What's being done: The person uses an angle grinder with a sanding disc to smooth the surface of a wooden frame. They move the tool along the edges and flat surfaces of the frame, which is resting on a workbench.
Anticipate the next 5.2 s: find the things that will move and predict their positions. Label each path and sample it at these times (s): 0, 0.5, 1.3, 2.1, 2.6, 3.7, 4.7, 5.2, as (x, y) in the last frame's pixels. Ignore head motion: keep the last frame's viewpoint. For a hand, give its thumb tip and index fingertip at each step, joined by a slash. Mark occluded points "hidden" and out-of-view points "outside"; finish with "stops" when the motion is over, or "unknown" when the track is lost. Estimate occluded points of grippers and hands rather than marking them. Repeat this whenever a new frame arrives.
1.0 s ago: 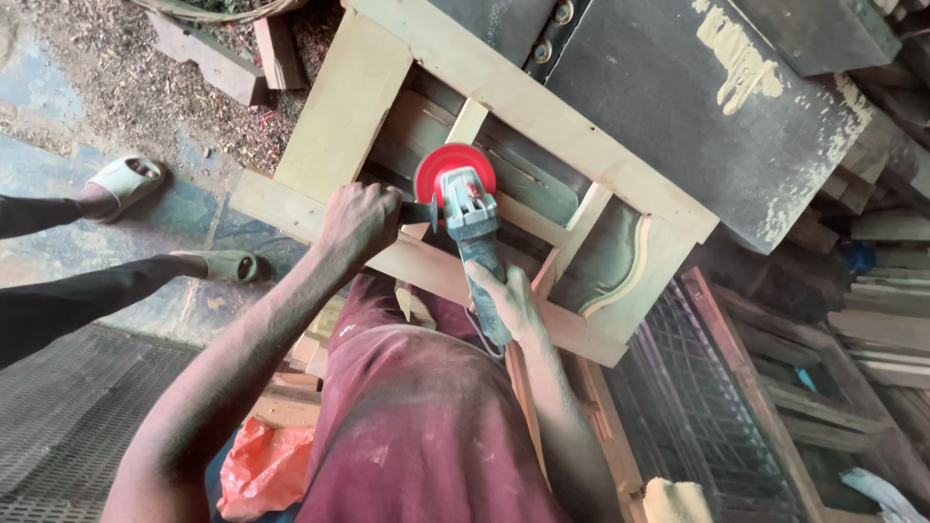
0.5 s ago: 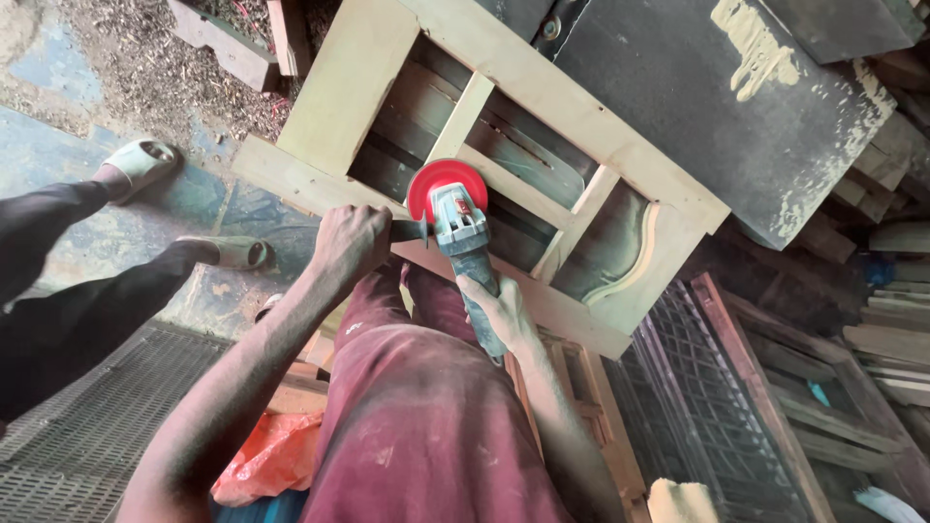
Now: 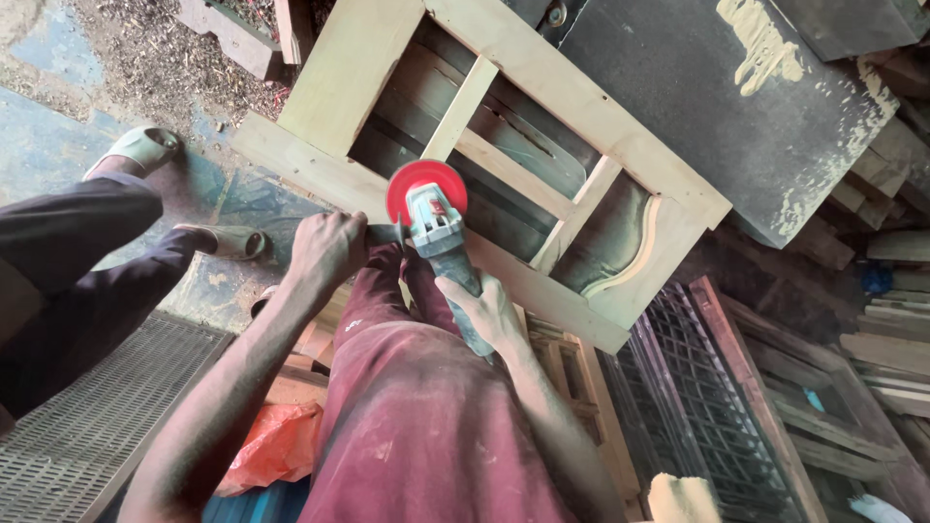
teal angle grinder with red sanding disc: (439, 237) (447, 239) (417, 214) (356, 205) (352, 185) (316, 223) (312, 233) (364, 162)
left hand: (363, 232)/(352, 234) (379, 234)/(364, 233) (335, 206)/(328, 206) (270, 155)/(272, 149) (277, 123)/(275, 124) (260, 191)/(236, 163) (246, 199)/(230, 181) (304, 101)/(289, 99)
right hand: (443, 284)/(455, 290) (448, 285)/(457, 287) (418, 258)/(429, 267) (334, 246)/(336, 256) (323, 224)/(326, 237) (286, 257)/(291, 267) (281, 272)/(286, 277) (327, 200)/(327, 217)

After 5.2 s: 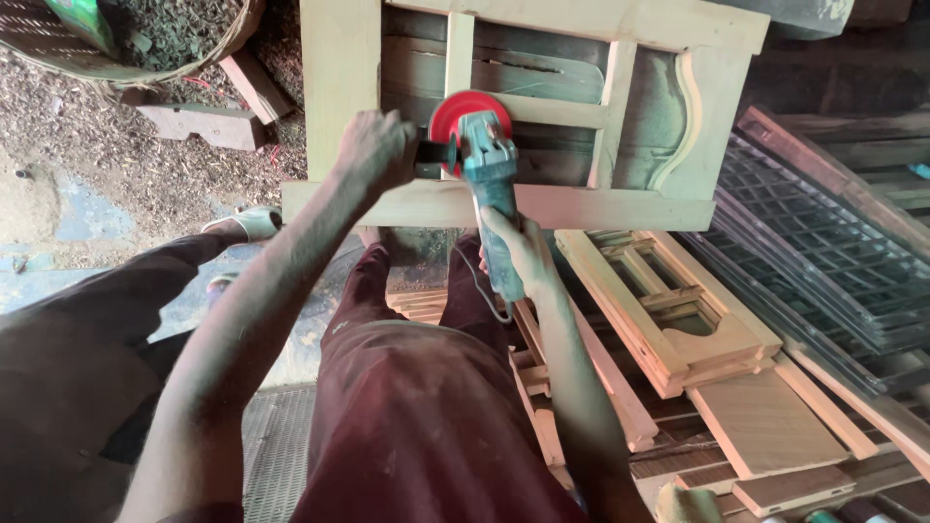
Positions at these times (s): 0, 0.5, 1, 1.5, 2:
teal angle grinder with red sanding disc: (490, 166) (483, 256) (512, 291) (654, 307) (652, 302)
left hand: (409, 143)/(394, 149) (405, 241)/(395, 244) (418, 273)/(421, 240) (457, 245)/(441, 186) (467, 228)/(444, 168)
right hand: (488, 215)/(487, 230) (482, 299)/(481, 307) (498, 343)/(501, 334) (614, 343)/(609, 339) (614, 342)/(606, 338)

